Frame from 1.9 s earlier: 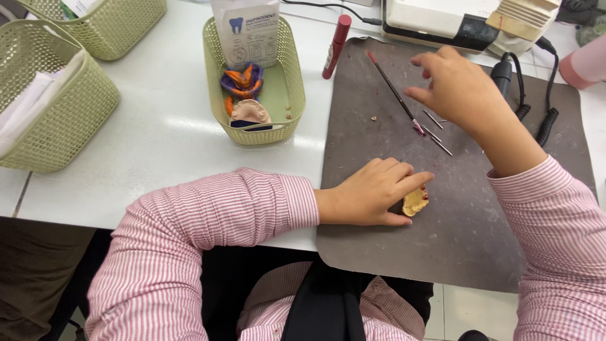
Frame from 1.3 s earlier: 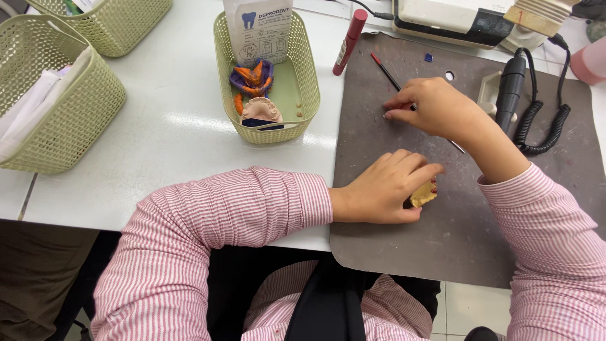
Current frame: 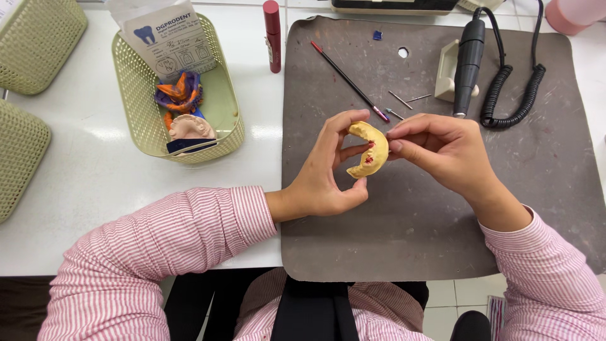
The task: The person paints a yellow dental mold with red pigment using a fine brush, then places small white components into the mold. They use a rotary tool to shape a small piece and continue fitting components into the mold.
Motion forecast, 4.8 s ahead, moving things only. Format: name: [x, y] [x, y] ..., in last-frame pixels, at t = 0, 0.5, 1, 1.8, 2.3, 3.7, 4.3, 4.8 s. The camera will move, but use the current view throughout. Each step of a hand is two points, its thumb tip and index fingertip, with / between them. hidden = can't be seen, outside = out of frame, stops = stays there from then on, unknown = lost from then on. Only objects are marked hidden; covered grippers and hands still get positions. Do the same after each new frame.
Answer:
yellow dental mold: [372, 150] [368, 152] [371, 147] [359, 143] stops
small white dental crown: [387, 138] [392, 142] [393, 141] [393, 144] [392, 146] [373, 146] stops
left hand: [361, 182]/[363, 113] [361, 180]/[374, 123] [369, 178]/[367, 123] [376, 175]/[363, 127] [380, 175]/[366, 133] [373, 164]/[361, 129] [374, 167]/[363, 131] [371, 166]/[357, 133]
right hand: [399, 146]/[392, 133] [401, 150]/[394, 137] [402, 148]/[398, 131] [398, 152]/[398, 137] [398, 153]/[396, 141] [381, 152]/[382, 133] stops

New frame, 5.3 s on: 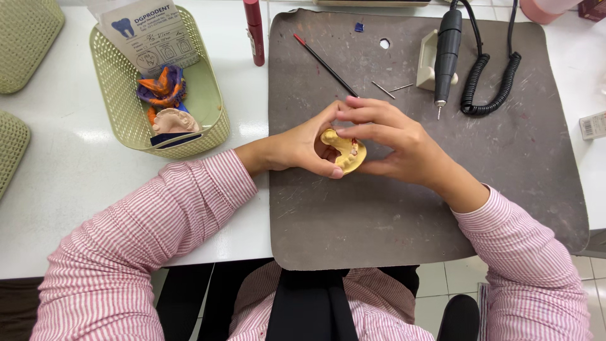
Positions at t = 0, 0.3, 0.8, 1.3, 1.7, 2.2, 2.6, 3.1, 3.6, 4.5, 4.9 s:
yellow dental mold: [346, 152] [359, 125] [361, 119] [360, 119] [358, 120] [357, 120] [358, 121] [348, 105] [305, 69] [348, 126] [348, 126]
small white dental crown: [353, 151] [366, 125] [368, 117] [365, 117] hidden hidden hidden hidden hidden [292, 115] [311, 130]
left hand: [338, 173]/[356, 119] [350, 135]/[349, 88] [345, 133]/[352, 109] [346, 134]/[353, 111] [344, 132]/[352, 112] [345, 132]/[353, 112] [351, 139]/[355, 111] [343, 124]/[343, 102] [310, 85]/[302, 69] [295, 125]/[293, 108] [332, 146]/[331, 134]
right hand: [353, 165]/[341, 132] [361, 136]/[366, 107] [359, 132]/[373, 111] [360, 130]/[372, 108] [361, 135]/[366, 114] [360, 135]/[366, 114] [360, 134]/[369, 110] [376, 125]/[389, 72] [402, 85]/[395, 106] [405, 106]/[396, 129] [360, 148]/[363, 115]

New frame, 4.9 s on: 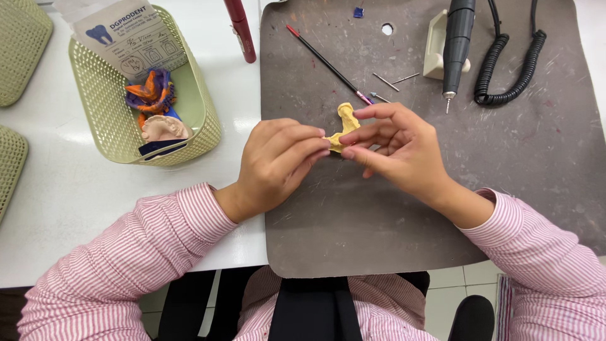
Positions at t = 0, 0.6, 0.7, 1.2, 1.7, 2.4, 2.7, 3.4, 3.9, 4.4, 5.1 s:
small white dental crown: [302, 131] [333, 156] [334, 157] [341, 147] [349, 137] [346, 140] [345, 142] [344, 144] [339, 135] [336, 126] [343, 134]
left hand: [323, 151]/[320, 139] [326, 165]/[326, 150] [325, 165]/[327, 151] [324, 164]/[328, 151] [328, 162]/[323, 116] [322, 149]/[327, 129] [323, 149]/[327, 128] [322, 147]/[326, 130] [318, 139]/[323, 120] [318, 136]/[321, 112] [319, 142]/[324, 128]
right hand: [354, 151]/[358, 114] [345, 158]/[335, 143] [345, 157]/[335, 142] [347, 155]/[339, 136] [358, 136]/[356, 117] [356, 145]/[340, 123] [361, 140]/[349, 128] [353, 146]/[348, 139] [347, 150]/[343, 108] [348, 144]/[346, 113] [349, 137]/[348, 131]

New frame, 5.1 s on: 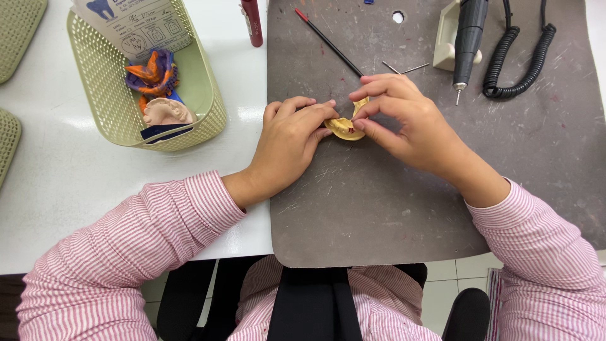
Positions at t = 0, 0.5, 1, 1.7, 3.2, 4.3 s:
small white dental crown: [354, 124] [362, 123] [371, 122] [349, 129] [345, 119] [349, 122]
right hand: [359, 127]/[359, 120] [386, 116]/[390, 106] [379, 122]/[377, 111] [358, 134]/[354, 122] [351, 135]/[349, 110] [375, 103]/[383, 93]

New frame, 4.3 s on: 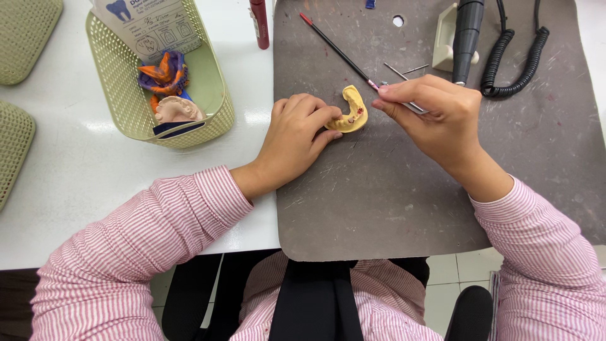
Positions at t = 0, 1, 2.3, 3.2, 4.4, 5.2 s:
yellow dental mold: [350, 114] [347, 113] [330, 120] stops
left hand: [338, 134]/[337, 117] [341, 140]/[338, 123] [102, 114]/outside [336, 230]/[392, 284] [313, 278]/[325, 313] outside/[277, 340]
right hand: [377, 101]/[384, 91] [386, 100]/[397, 106] outside/[306, 203] outside/[365, 255] [319, 332]/[317, 266] outside/[267, 257]

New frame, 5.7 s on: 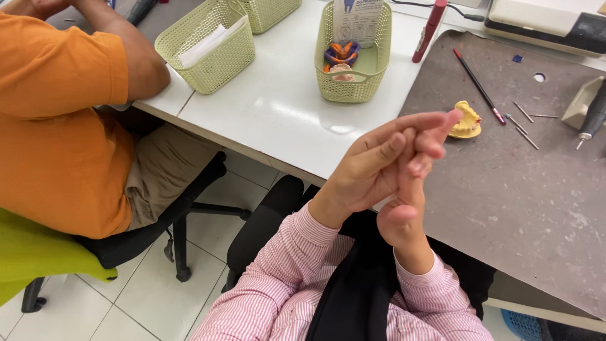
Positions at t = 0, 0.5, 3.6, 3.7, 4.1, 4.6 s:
yellow dental mold: [466, 122] [466, 122] [466, 122] [466, 122] [476, 113] [489, 104]
left hand: [391, 121]/[419, 145] [397, 105]/[405, 157] unknown
right hand: [406, 208]/[404, 138] [374, 202]/[391, 164] [319, 270]/[335, 263] [313, 259]/[341, 256] [468, 143]/[492, 147] [487, 113]/[519, 65]

